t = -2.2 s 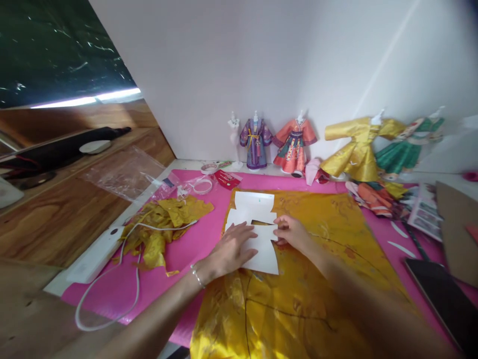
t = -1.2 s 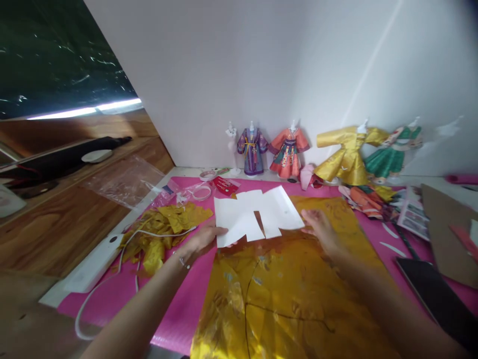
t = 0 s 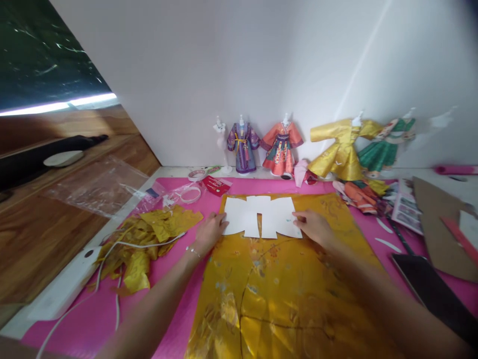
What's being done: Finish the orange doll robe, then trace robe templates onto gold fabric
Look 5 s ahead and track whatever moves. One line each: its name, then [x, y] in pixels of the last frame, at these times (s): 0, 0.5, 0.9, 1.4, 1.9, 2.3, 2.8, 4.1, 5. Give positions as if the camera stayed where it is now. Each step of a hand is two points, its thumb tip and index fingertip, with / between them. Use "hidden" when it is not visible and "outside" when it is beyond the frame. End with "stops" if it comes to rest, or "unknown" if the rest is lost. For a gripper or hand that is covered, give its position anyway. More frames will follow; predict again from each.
left hand: [225, 222]/[225, 219] [225, 221]/[224, 219] [247, 220]/[248, 213] unknown
right hand: [296, 221]/[291, 215] [293, 221]/[291, 215] [293, 223]/[291, 215] [292, 223]/[291, 217] [272, 217]/[267, 209] [270, 221]/[269, 207] [271, 221]/[270, 207] [274, 222]/[270, 209] [274, 223]/[269, 210]

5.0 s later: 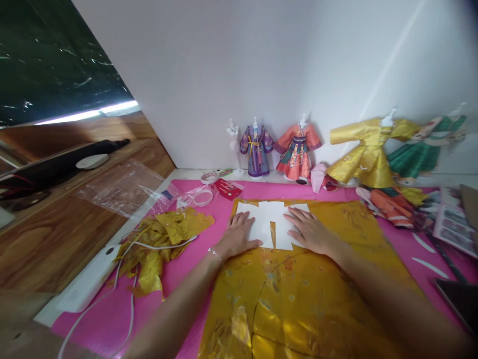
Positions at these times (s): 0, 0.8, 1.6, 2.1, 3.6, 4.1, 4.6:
left hand: [262, 244]/[255, 219] [263, 225]/[256, 217] [291, 234]/[281, 212] unknown
right hand: [289, 230]/[283, 216] [288, 230]/[283, 215] [290, 228]/[285, 215] [327, 251]/[319, 252] unknown

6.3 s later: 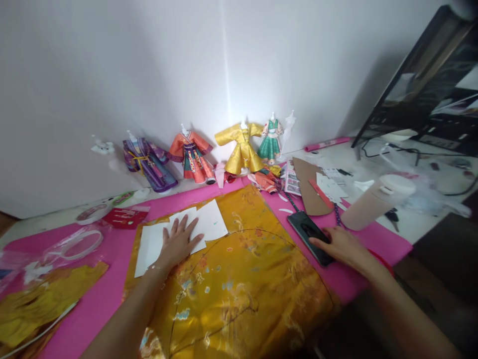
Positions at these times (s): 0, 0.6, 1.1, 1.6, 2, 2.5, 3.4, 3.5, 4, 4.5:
paper robe template, white on one side and pink with gold flowers on the other: [182, 232] [179, 234] [179, 233] [180, 233] [180, 234] [182, 232] [183, 234] [183, 233] [155, 239] [131, 238]

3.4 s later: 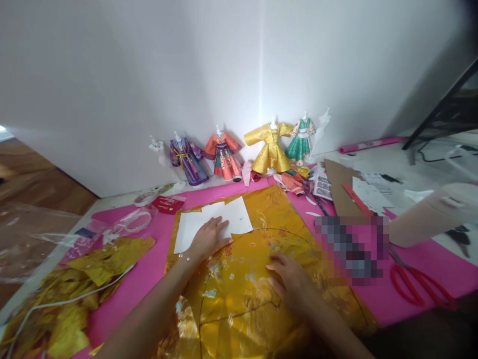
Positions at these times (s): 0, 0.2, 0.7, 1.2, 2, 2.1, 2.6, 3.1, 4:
paper robe template, white on one side and pink with gold flowers on the other: [213, 222] [214, 221] [193, 222] [178, 218] [214, 227] [211, 228] [216, 228] stops
left hand: [229, 239]/[227, 222] [228, 240]/[227, 229] [199, 233]/[205, 226] [135, 234]/[142, 240] [192, 255]/[200, 268] [190, 245]/[197, 251] [207, 240]/[203, 225] stops
right hand: [276, 278]/[267, 270] [276, 280]/[267, 271] [277, 279]/[268, 272] [228, 265]/[230, 240] [239, 220]/[238, 215] [239, 220]/[237, 215] [244, 220]/[243, 217] [244, 216]/[244, 209] [233, 226]/[232, 218]

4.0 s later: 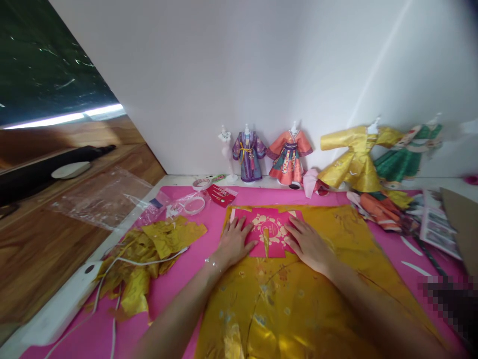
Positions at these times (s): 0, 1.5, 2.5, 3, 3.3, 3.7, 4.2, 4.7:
left hand: [256, 242]/[252, 224] [244, 235]/[240, 220] [247, 234]/[243, 219] [246, 236]/[244, 222] stops
right hand: [288, 238]/[285, 228] [287, 239]/[284, 226] [375, 230]/[376, 231] [372, 231]/[373, 234] [372, 230]/[374, 232] [369, 228]/[374, 231] [372, 228]/[375, 232] [373, 231]/[376, 234]

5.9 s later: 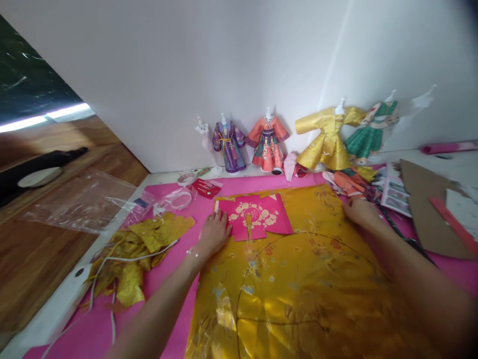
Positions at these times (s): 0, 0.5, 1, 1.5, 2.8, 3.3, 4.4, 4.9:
left hand: [229, 225]/[226, 214] [238, 226]/[227, 219] [243, 226]/[238, 210] [243, 226]/[237, 209] [244, 228]/[237, 210] [244, 226]/[238, 209] [255, 226]/[235, 210] [246, 222]/[234, 212]
right hand: [342, 204]/[348, 207] [344, 204]/[348, 207] [341, 203]/[348, 206] [333, 203]/[332, 201] [280, 230]/[271, 217] [281, 223]/[272, 218] [260, 229]/[256, 213] [261, 229]/[256, 213]

